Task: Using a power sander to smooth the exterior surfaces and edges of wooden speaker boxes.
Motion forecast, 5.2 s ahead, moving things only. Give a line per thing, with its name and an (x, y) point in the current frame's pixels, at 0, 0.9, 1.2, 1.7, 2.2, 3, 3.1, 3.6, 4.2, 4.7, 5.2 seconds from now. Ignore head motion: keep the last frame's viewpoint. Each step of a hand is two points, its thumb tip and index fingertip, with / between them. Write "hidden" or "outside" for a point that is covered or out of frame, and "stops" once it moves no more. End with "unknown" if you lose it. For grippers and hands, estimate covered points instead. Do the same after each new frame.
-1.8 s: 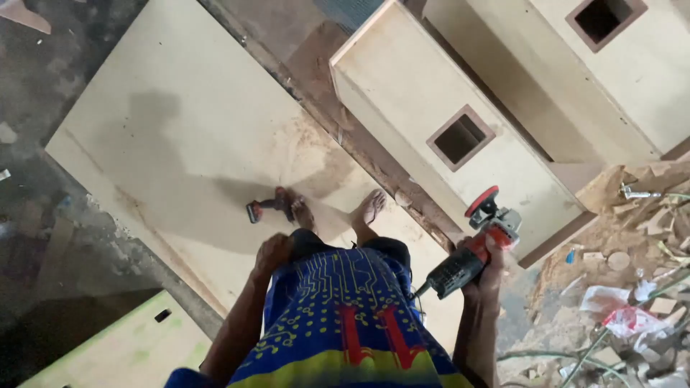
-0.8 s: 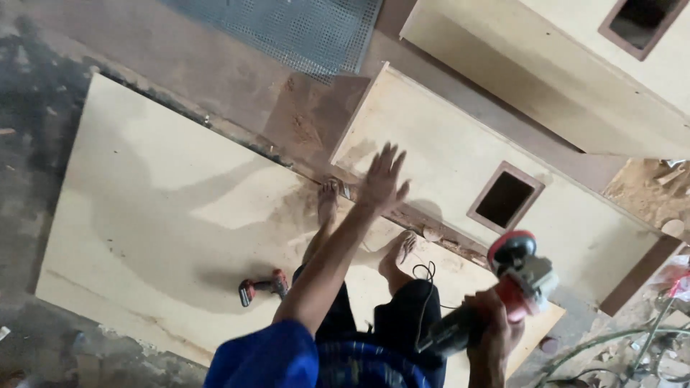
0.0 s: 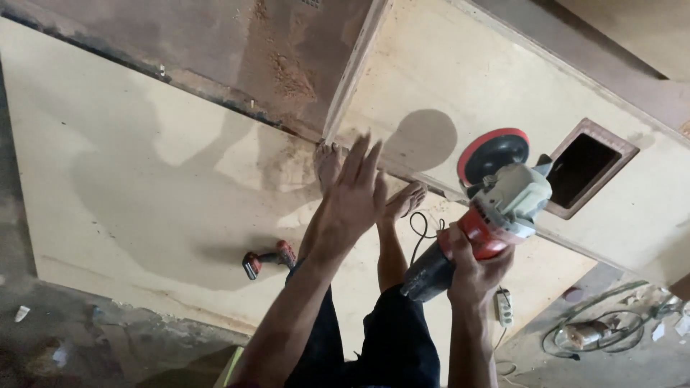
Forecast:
red and black angle grinder with sanding disc: (483, 226) (481, 260) (483, 256) (480, 258) (489, 260) (490, 267) (490, 266) (502, 273) (506, 272) (505, 270) (505, 262)
left hand: (382, 172)/(379, 142) (421, 100)/(397, 58) (386, 165)/(372, 132) (401, 114)/(389, 74) (395, 129)/(373, 93) (356, 200)/(368, 186) (361, 200)/(371, 186) (385, 239)/(380, 219) (379, 217)/(394, 192) (407, 193)/(410, 146) (382, 249)/(396, 236)
right hand: (453, 229)/(472, 217) (453, 270)/(476, 257) (457, 261)/(474, 248) (453, 264)/(469, 255) (461, 266)/(480, 259) (465, 269)/(482, 256) (467, 269)/(481, 256) (479, 272)/(504, 259) (483, 271)/(507, 262) (484, 269)/(506, 261) (482, 261)/(504, 247)

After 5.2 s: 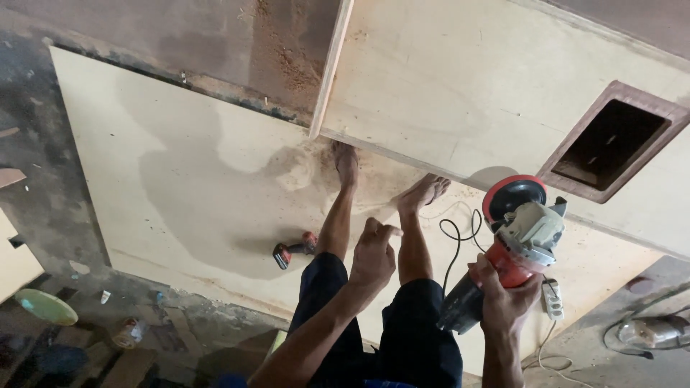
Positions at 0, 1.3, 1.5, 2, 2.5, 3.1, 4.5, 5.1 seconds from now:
red and black angle grinder with sanding disc: (510, 260) (454, 177) (444, 167) (434, 50) (404, 13) (442, 33) (522, 56) (446, 32)
left hand: (384, 245)/(397, 231) (379, 267)/(411, 244) (385, 260)/(401, 237) (421, 162)/(390, 74) (402, 137)/(364, 44) (430, 151)/(396, 58) (483, 174)/(473, 84) (456, 142)/(410, 53)
right hand: (482, 259)/(512, 242) (426, 183)/(437, 169) (409, 169)/(420, 164) (402, 65)/(441, 60) (366, 36)/(418, 31) (407, 47)/(455, 49) (480, 69)/(528, 71) (407, 51)/(456, 47)

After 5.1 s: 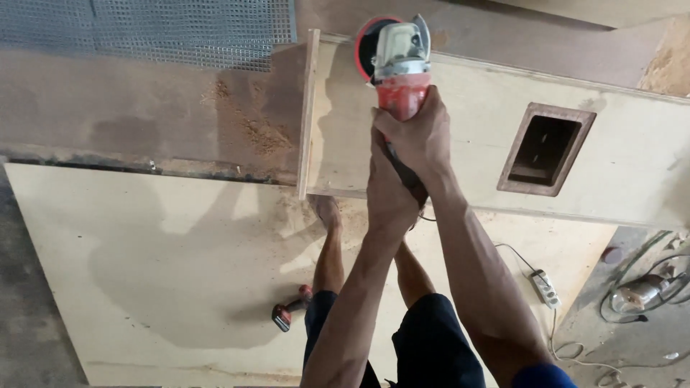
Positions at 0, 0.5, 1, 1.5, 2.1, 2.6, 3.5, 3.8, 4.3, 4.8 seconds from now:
red and black angle grinder with sanding disc: (401, 95) (407, 97) (582, 126) (655, 140) (392, 92) (526, 110) (506, 117) (508, 115) (656, 137) (562, 126)
left hand: (433, 177)/(376, 115) (440, 179)/(383, 124) (607, 207)/(554, 151) (658, 220)/(608, 165) (437, 173)/(372, 121) (555, 193)/(495, 131) (538, 200)/(482, 150) (536, 195)/(483, 144) (667, 211)/(624, 153) (585, 205)/(526, 148)
right hand: (373, 114)/(410, 103) (384, 118)/(417, 109) (548, 137)/(574, 130) (619, 151)/(640, 151) (371, 118)/(396, 99) (497, 131)/(515, 120) (483, 143)/(496, 125) (486, 140)/(502, 121) (625, 148)/(637, 142) (535, 145)/(549, 129)

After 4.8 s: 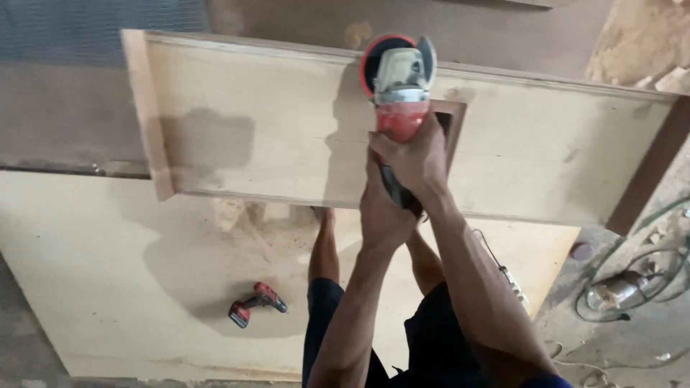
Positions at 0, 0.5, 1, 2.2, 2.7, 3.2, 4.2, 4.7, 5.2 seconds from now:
red and black angle grinder with sanding disc: (401, 117) (252, 94) (486, 119) (661, 144) (615, 147) (659, 144) (530, 124) (595, 138) (668, 139)
left hand: (426, 202)/(372, 142) (303, 184)/(245, 129) (502, 204)/(455, 142) (638, 213)/(617, 147) (605, 220)/(581, 145) (635, 209)/(630, 130) (500, 201)/(491, 126) (566, 210)/(558, 137) (635, 202)/(631, 132)
right hand: (373, 139)/(397, 121) (233, 123)/(267, 99) (456, 134)/(482, 124) (644, 145)/(656, 146) (604, 137)/(604, 141) (656, 124)/(644, 141) (534, 111)/(534, 122) (576, 133)/(579, 138) (638, 132)/(644, 143)

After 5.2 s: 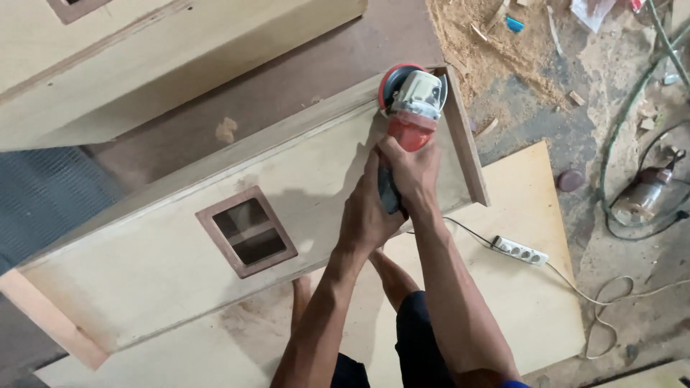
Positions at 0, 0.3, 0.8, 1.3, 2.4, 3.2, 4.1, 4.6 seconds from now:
red and black angle grinder with sanding disc: (410, 130) (343, 163) (189, 240) (390, 143) (160, 255) (373, 149) (425, 129) (414, 138)
left hand: (415, 199)/(381, 139) (364, 233)/(319, 175) (237, 293)/(173, 260) (408, 216)/(367, 160) (219, 302)/(168, 279) (396, 233)/(359, 178) (428, 218)/(399, 166) (419, 218)/(391, 173)
right hand: (381, 139)/(396, 143) (316, 178)/(331, 173) (161, 270)/(199, 237) (365, 160)/(379, 155) (141, 285)/(171, 254) (351, 163)/(393, 127) (405, 138)/(449, 111) (383, 147)/(441, 124)

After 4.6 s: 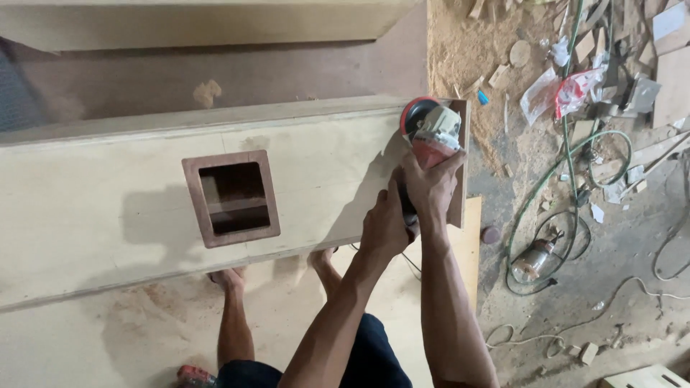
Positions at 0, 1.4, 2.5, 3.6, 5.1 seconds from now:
red and black angle grinder with sanding disc: (429, 153) (357, 156) outside outside (207, 174)
left hand: (413, 224)/(395, 179) (360, 228)/(334, 167) (48, 276)/outside (21, 282)/outside (233, 249)/(195, 197)
right hand: (405, 151)/(452, 148) (339, 150)/(383, 127) outside outside (187, 179)/(230, 146)

